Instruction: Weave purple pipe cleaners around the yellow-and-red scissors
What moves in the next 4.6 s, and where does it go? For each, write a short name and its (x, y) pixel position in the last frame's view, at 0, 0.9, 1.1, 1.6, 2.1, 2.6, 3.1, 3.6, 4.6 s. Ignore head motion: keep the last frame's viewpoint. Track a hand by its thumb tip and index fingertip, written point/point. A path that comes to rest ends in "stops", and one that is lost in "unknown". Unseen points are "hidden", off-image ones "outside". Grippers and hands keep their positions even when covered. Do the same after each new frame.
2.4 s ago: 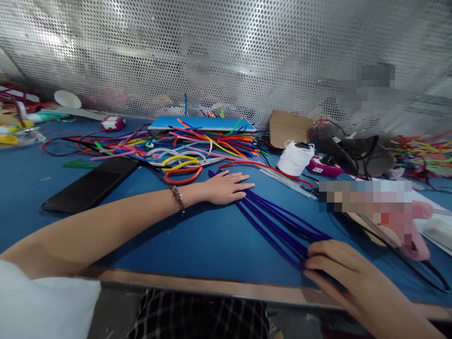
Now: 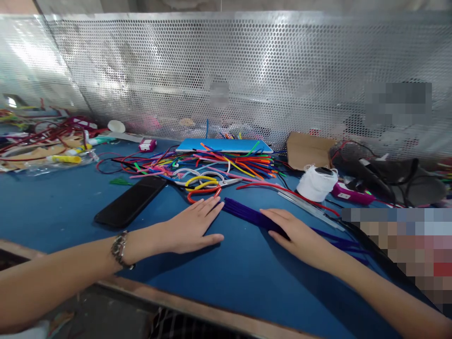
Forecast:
bundle of purple pipe cleaners: (268, 222) (267, 220) (262, 221) (254, 222) (255, 226) (269, 229) (271, 231) (270, 230) (255, 225)
left hand: (223, 239)/(221, 206) (228, 250)/(235, 214) (224, 265)/(233, 223) (229, 264)/(233, 222) (232, 251)/(231, 214) unknown
right hand: (271, 230)/(258, 213) (262, 222)/(248, 213) (259, 224)/(244, 216) (248, 226)/(233, 214) (258, 250)/(249, 220) (284, 234)/(272, 229) (301, 252)/(287, 229) (307, 256)/(294, 231) (226, 156)/(228, 153)

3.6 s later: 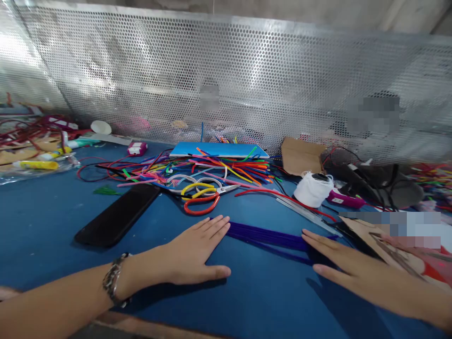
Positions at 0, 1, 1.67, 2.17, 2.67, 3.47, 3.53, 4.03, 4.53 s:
bundle of purple pipe cleaners: (270, 238) (255, 235) (267, 239) (267, 239) (267, 239) (267, 239) (267, 239) (261, 236) (258, 239)
single purple pipe cleaner: hidden hidden (237, 143) (242, 150) (265, 103) (262, 216) (261, 217) (258, 223) (252, 227)
left hand: (231, 274)/(227, 227) (229, 265)/(230, 227) (227, 244)/(229, 211) (231, 175)/(232, 168) unknown
right hand: (310, 267)/(294, 240) (222, 162)/(224, 158) (229, 145)/(231, 143) (235, 147)/(236, 145) (262, 101)/(256, 107) (259, 218)/(254, 225) (258, 218)/(251, 223) (259, 223)/(246, 223) (252, 248)/(242, 225)

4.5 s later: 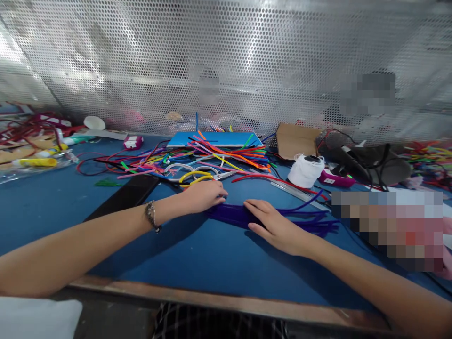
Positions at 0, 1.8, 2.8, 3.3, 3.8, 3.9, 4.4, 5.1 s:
bundle of purple pipe cleaners: (253, 218) (254, 216) (256, 217) (280, 221) (274, 220) stops
right hand: (247, 224)/(238, 206) (252, 222)/(242, 200) (251, 216)/(243, 217) (232, 215)/(226, 217) (232, 212)/(228, 216) (232, 212)/(228, 216) (228, 213)/(225, 218) (231, 211)/(224, 214)

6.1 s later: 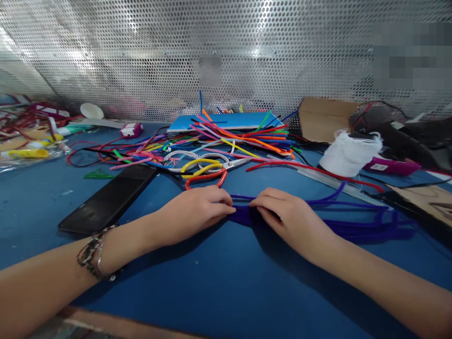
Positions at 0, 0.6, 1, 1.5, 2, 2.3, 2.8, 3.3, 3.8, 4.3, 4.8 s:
bundle of purple pipe cleaners: (319, 223) (327, 223) (328, 225) (330, 224) (332, 226) (332, 226) (329, 226) (326, 227) stops
left hand: (231, 211)/(234, 214) (229, 210)/(236, 215) (227, 213)/(237, 215) (229, 214)/(239, 217) (232, 217)/(234, 202) (231, 214)/(237, 198) (234, 224)/(244, 199) (231, 218)/(245, 206) (229, 216)/(245, 211) (231, 221)/(243, 219) (239, 222)/(243, 219)
right hand: (258, 207)/(248, 213) (264, 204)/(262, 210) (266, 206)/(264, 210) (266, 206)/(263, 210) (259, 208)/(254, 211) (256, 215)/(248, 218) (247, 230)/(243, 199) (251, 223)/(243, 208) (255, 220)/(251, 219) (254, 219)/(247, 220) (253, 220)/(247, 223)

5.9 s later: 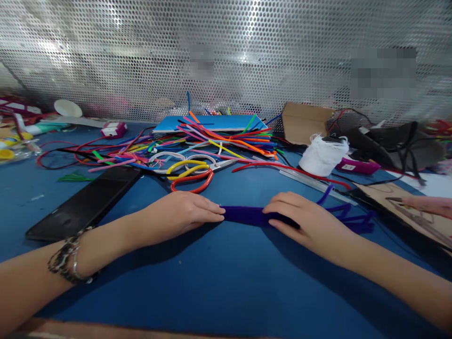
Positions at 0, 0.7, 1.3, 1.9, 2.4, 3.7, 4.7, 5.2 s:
bundle of purple pipe cleaners: (272, 218) (279, 220) (277, 219) (278, 219) (281, 218) (287, 220) (288, 218) (290, 218)
right hand: (270, 219)/(261, 219) (312, 212)/(312, 221) (286, 208)/(286, 216) (274, 195)/(278, 200) (313, 194)/(316, 203) (351, 211)/(334, 204) unknown

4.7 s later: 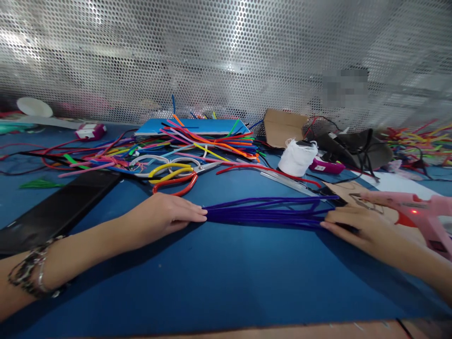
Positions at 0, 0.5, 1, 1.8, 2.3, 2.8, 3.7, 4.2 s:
single purple pipe cleaner: hidden hidden hidden (248, 139) (242, 132) (301, 69) (272, 182) (252, 195)
left hand: (190, 218)/(206, 223) (191, 220)/(206, 223) (191, 221)/(205, 225) (222, 154)/(226, 154) (235, 150)/(235, 145) (233, 141)/(231, 137) (219, 185)/(221, 191) (220, 198)/(227, 200)

